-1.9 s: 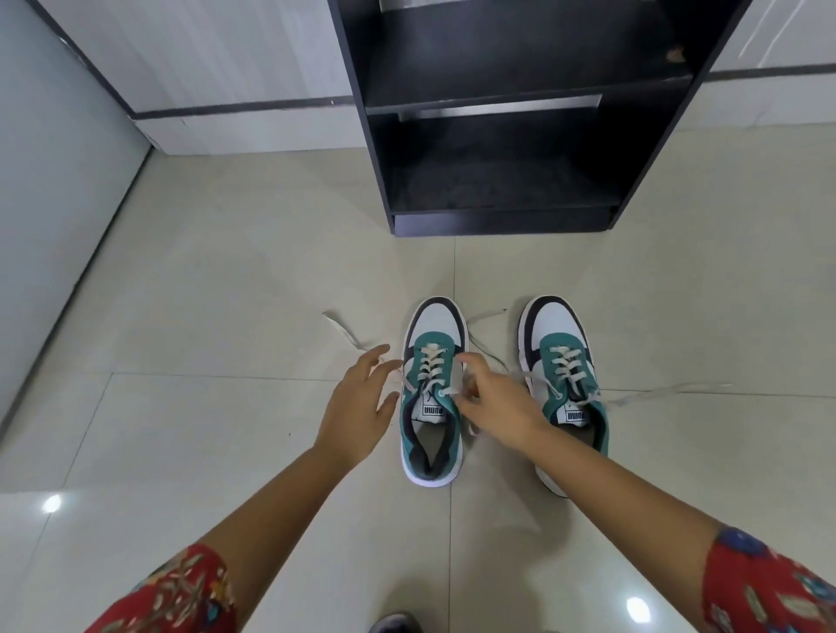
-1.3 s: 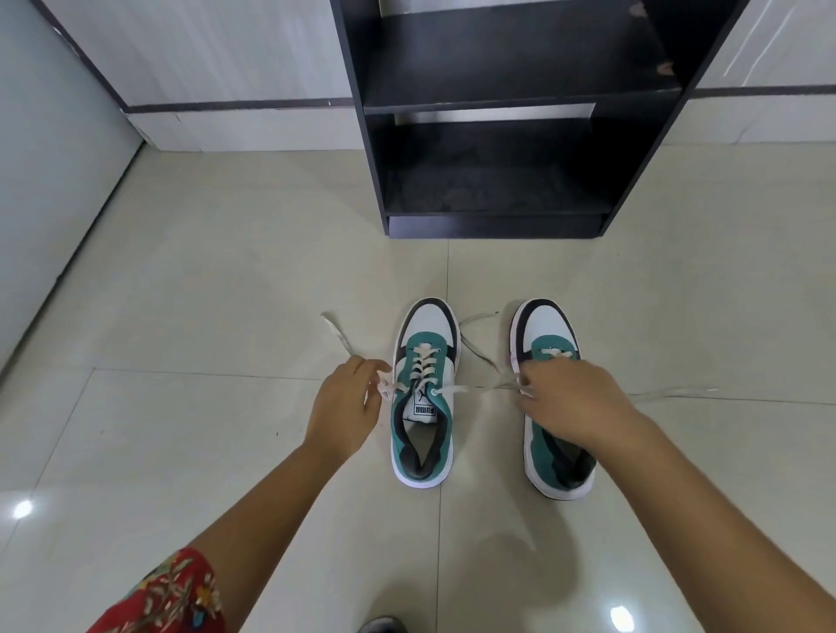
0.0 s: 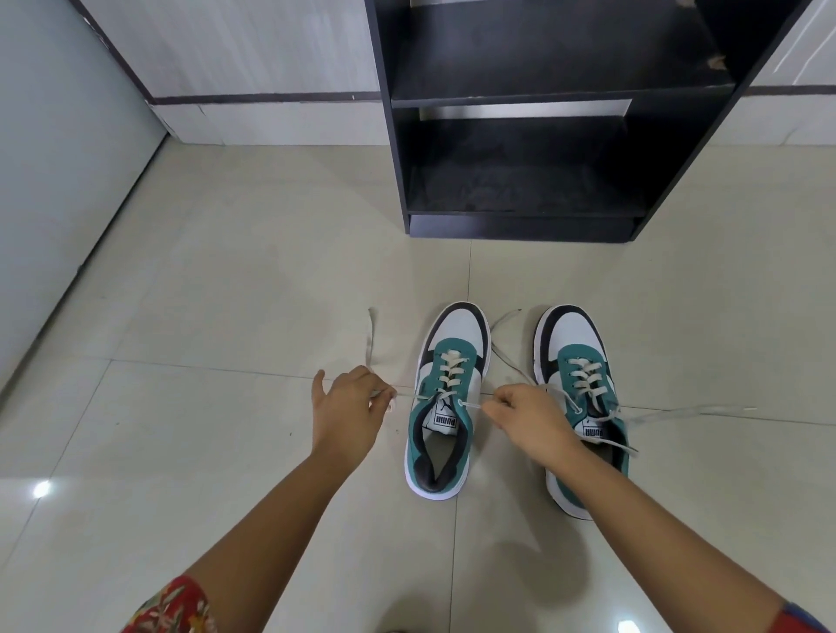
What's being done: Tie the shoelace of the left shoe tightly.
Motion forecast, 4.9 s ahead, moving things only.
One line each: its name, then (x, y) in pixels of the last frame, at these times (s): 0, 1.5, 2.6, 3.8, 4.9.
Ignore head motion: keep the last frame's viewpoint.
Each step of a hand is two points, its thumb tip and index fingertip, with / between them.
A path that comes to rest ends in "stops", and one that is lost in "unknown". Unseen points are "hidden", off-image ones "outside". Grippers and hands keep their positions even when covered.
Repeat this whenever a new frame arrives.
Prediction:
left hand: (386, 383)/(389, 395) (437, 312)/(464, 316) (441, 372)/(452, 376) (395, 392)/(394, 392) (415, 397)/(417, 398)
right hand: (485, 401)/(502, 420) (419, 352)/(411, 362) (443, 404)/(447, 390) (525, 414)/(533, 424) (482, 412)/(490, 426)

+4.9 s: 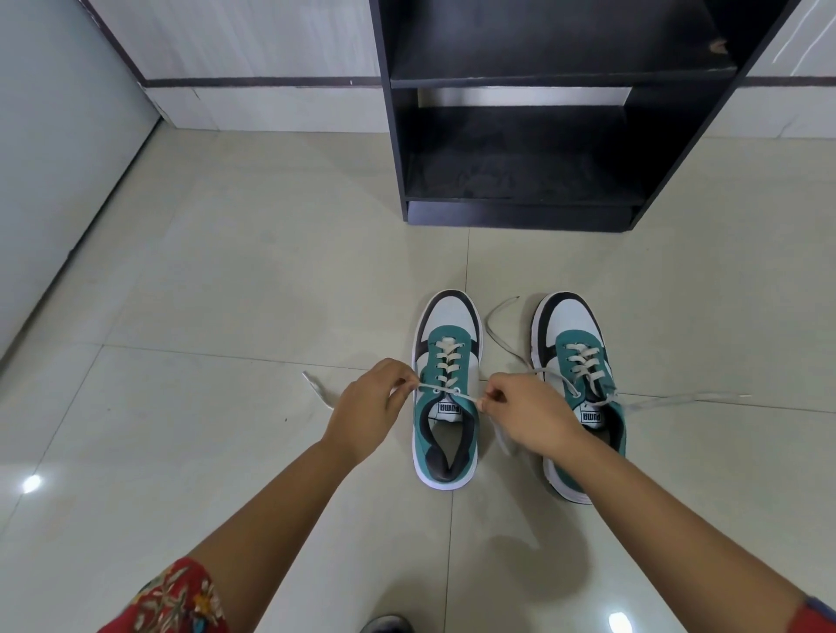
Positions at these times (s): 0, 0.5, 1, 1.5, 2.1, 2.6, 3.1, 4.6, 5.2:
left hand: (413, 381)/(415, 383) (393, 365)/(404, 387) (425, 332)/(444, 340) (446, 357)/(455, 336) (445, 360)/(441, 356) (436, 384)/(445, 382) (423, 360)/(419, 362) (381, 377)/(386, 372) (465, 434)/(420, 368)
right hand: (480, 396)/(488, 409) (476, 403)/(478, 419) (471, 355)/(451, 357) (459, 359)/(465, 350) (464, 352)/(455, 357) (450, 371)/(445, 382) (445, 381)/(449, 367) (509, 391)/(521, 416) (469, 442)/(494, 394)

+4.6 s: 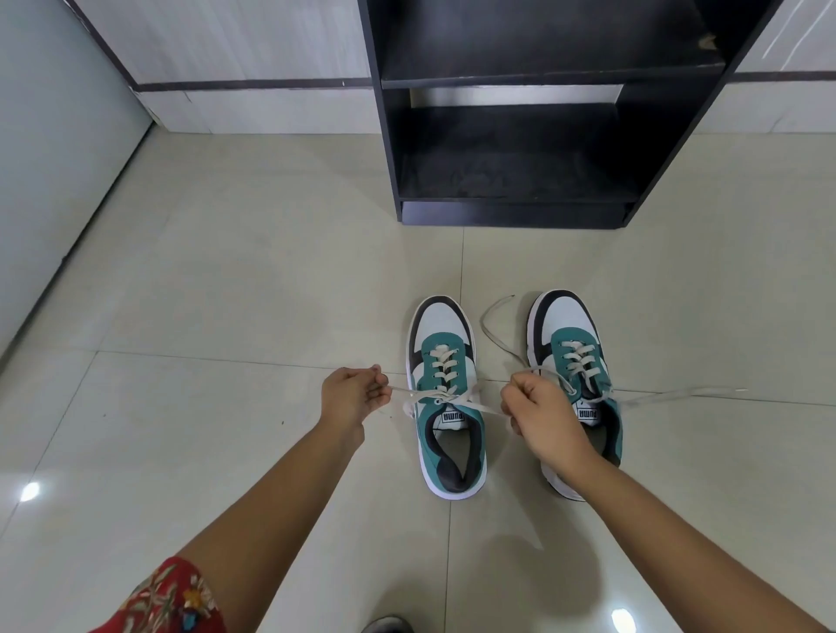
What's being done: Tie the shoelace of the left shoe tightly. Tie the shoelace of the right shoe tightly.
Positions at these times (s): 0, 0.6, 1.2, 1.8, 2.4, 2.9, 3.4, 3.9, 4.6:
teal, white and black sneaker: (445, 397) (448, 403) (417, 385) (419, 379) stops
left hand: (377, 378)/(381, 372) (462, 433)/(416, 368) (406, 401)/(384, 353) (545, 404)/(550, 392) (552, 380)/(554, 372) (574, 386)/(563, 383) (508, 376)/(499, 387) (496, 378)/(486, 385) (562, 384)/(566, 380)
right hand: (505, 390)/(517, 414) (466, 441)/(490, 393) (448, 429)/(445, 394) (592, 442)/(614, 420) (604, 412)/(602, 402) (593, 410)/(600, 406) (645, 423)/(659, 438) (639, 420)/(645, 427) (618, 389)/(603, 389)

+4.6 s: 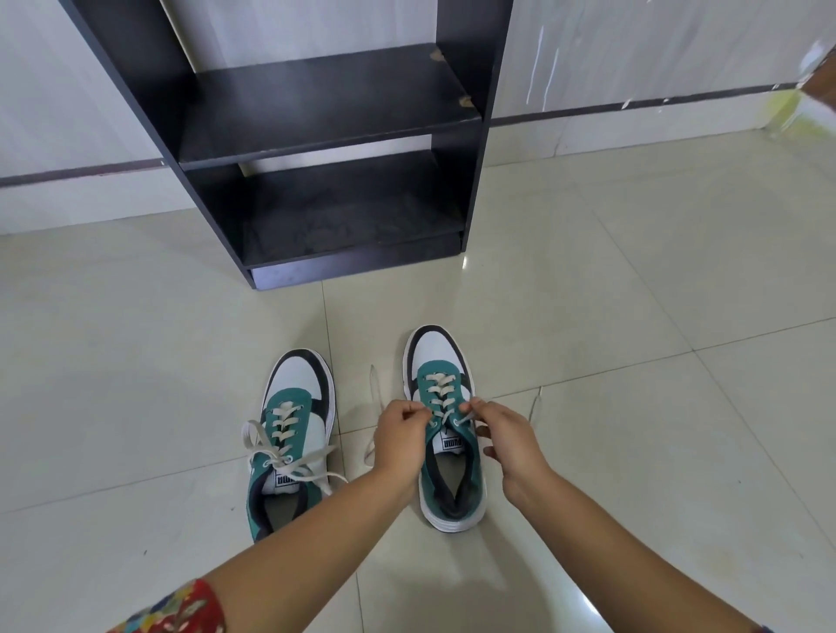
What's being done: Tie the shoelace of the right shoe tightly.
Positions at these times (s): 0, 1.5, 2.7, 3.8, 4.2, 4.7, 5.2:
left hand: (428, 413)/(430, 408) (442, 381)/(437, 389) (388, 394)/(370, 410) (376, 435)/(368, 427) (424, 417)/(421, 414) (414, 416)/(407, 419) (396, 416)/(402, 433)
right hand: (473, 403)/(460, 408) (450, 408)/(438, 407) (541, 382)/(559, 398) (522, 445)/(523, 440) (460, 429)/(469, 432) (474, 425)/(487, 437) (475, 420)/(491, 443)

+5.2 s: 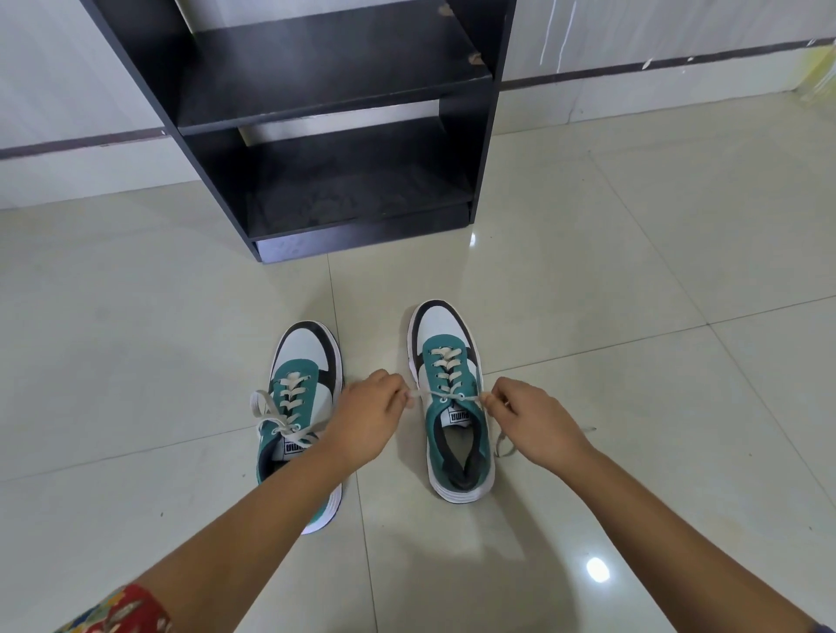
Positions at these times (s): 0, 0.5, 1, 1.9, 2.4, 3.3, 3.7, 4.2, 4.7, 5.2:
teal, white and black sneaker: (451, 401) (451, 403) (450, 402) (450, 403) (452, 404) (450, 407) (449, 406) (449, 405) (449, 407) (397, 416)
left hand: (402, 387)/(408, 405) (425, 344)/(443, 357) (452, 378)/(460, 365) (448, 389)/(453, 378) (441, 378)/(440, 383) (409, 383)/(423, 384) (397, 385)/(398, 388) (395, 387)/(396, 390) (376, 462)/(368, 425) (333, 508)/(321, 481)
right hand: (481, 391)/(497, 414) (479, 361)/(457, 364) (457, 383)/(463, 373) (458, 383)/(454, 390) (459, 349)/(462, 381) (508, 374)/(502, 383) (523, 388)/(536, 393) (527, 399)/(538, 404) (493, 486)/(489, 435) (414, 470)/(426, 457)

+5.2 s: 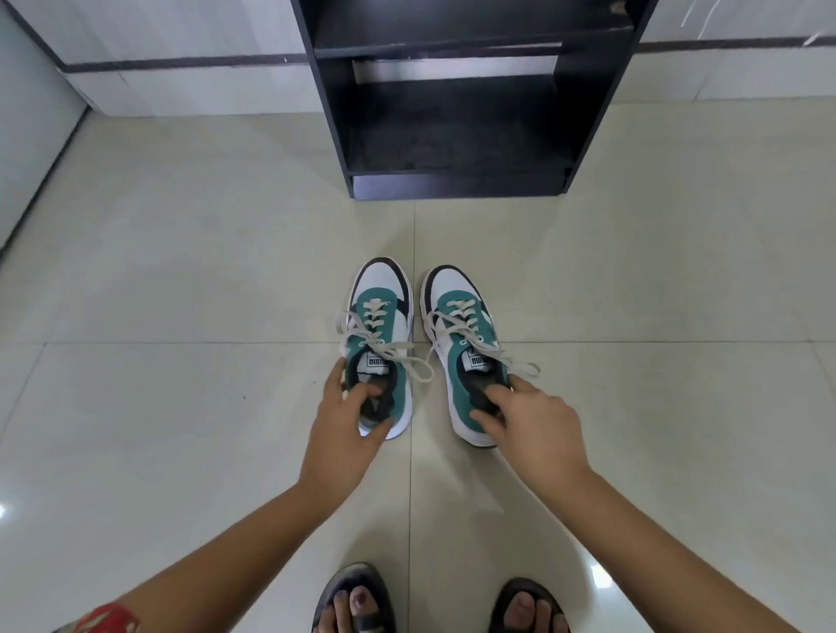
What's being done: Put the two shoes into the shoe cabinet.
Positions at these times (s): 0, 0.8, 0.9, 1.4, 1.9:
teal, white and black sneaker: (378, 346) (392, 327) (394, 301) outside outside
teal, white and black sneaker: (466, 354) (465, 332) (473, 310) outside outside
left hand: (394, 420)/(388, 395) (412, 407)/(403, 400) (406, 388)/(391, 378) outside outside
right hand: (474, 403)/(486, 397) (465, 404)/(488, 399) (474, 407)/(499, 394) outside outside

